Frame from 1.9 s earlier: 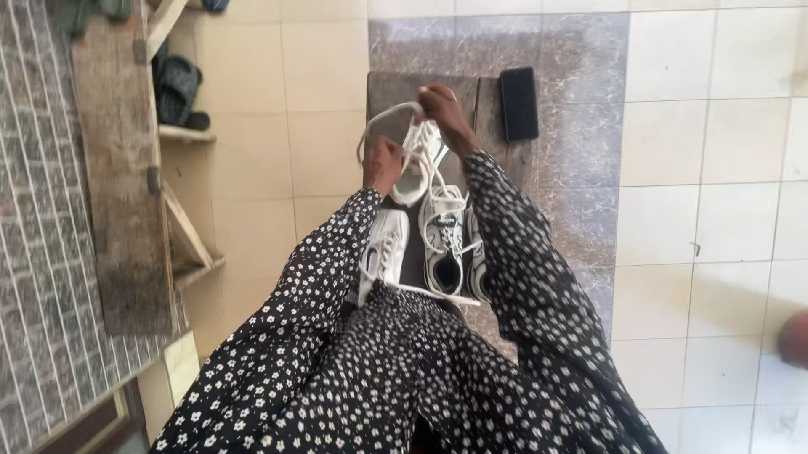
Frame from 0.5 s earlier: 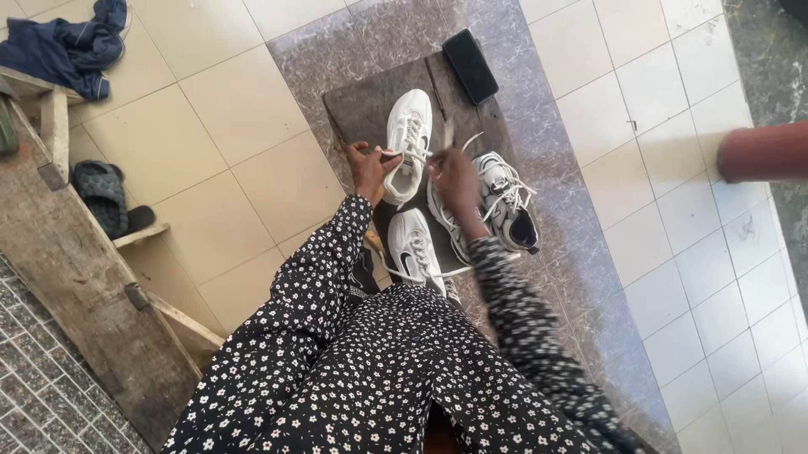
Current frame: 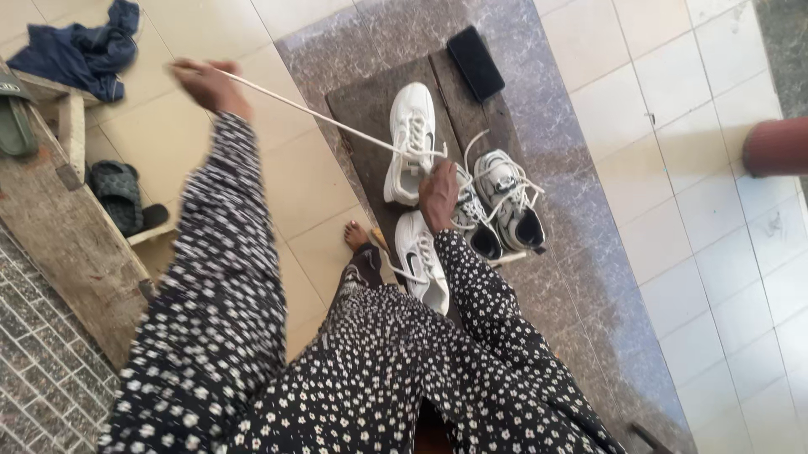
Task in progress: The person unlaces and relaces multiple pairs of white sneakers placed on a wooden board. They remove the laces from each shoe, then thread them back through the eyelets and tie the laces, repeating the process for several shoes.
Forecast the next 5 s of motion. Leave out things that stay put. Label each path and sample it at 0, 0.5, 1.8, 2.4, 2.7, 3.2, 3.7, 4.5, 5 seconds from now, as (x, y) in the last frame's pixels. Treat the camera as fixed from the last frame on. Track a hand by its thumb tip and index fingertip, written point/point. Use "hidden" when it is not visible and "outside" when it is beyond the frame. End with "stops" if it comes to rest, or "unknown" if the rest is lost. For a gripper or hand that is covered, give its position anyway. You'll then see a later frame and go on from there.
white shoelace of a white Nike sneaker: (379, 143) (398, 148) (392, 144) (388, 139) (388, 137) (377, 148) (399, 162) (457, 90) (466, 106)
left hand: (194, 66)/(196, 59) (275, 114)/(278, 94) (391, 141)/(393, 136) (391, 139)/(392, 133) (391, 139)/(392, 136) (389, 140)/(391, 136) (417, 139)/(408, 132) (422, 149)/(407, 109) (403, 139)/(382, 118)
right hand: (426, 176)/(434, 170) (484, 119)/(488, 113) (393, 151)/(402, 155) (393, 143)/(399, 154) (392, 145)/(398, 155) (387, 149)/(399, 160) (417, 144)/(425, 141) (615, 11)/(595, 20) (572, 16)/(568, 23)

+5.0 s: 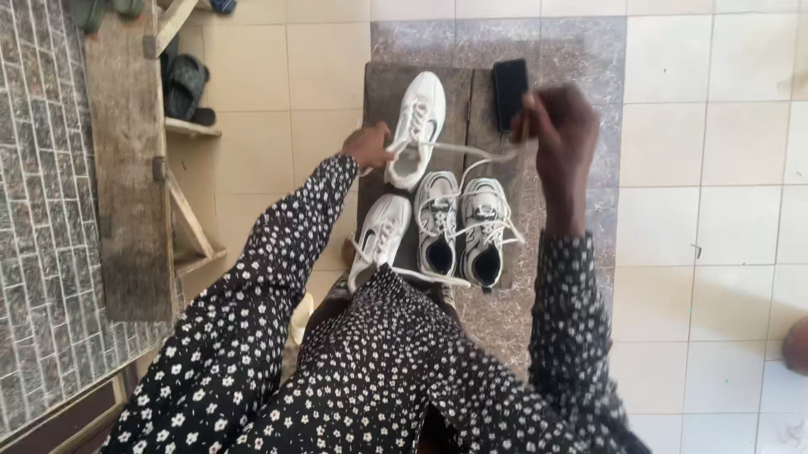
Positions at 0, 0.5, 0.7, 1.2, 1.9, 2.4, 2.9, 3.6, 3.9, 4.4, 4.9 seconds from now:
white shoelace of a white Nike sneaker: (423, 143) (396, 128) (373, 165) stops
white shoelace of a white Nike sneaker: (384, 252) (384, 252) (384, 252) (369, 268) (341, 246) stops
white shoelace of a grey-and-white sneaker: (490, 228) (490, 228) (490, 228) (490, 228) (447, 248) (444, 230) (443, 222) (427, 248) (459, 268) stops
right hand: (529, 96)/(526, 101) (463, 76)/(470, 69) (422, 228)/(427, 217) (348, 276)/(356, 260) (457, 262)/(468, 251) (454, 251)/(455, 238) (454, 240)/(455, 236) (436, 244)/(436, 238) (534, 242)/(528, 229) outside (639, 280)/(665, 241)

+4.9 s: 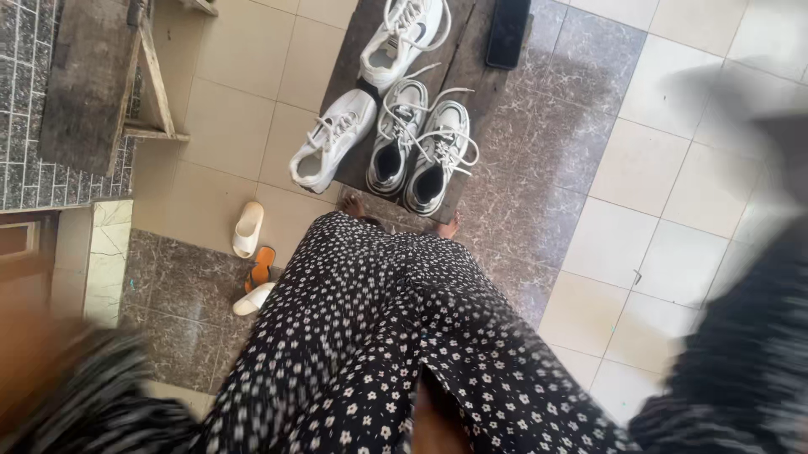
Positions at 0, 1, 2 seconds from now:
white shoelace of a grey-and-white sneaker: (446, 148) (422, 138) (419, 138)
left hand: (353, 125)/(359, 112) (404, 140)/(403, 137) (401, 151)/(402, 141)
right hand: (601, 132)/(637, 79) (412, 154)/(420, 146) (411, 161)/(418, 158)

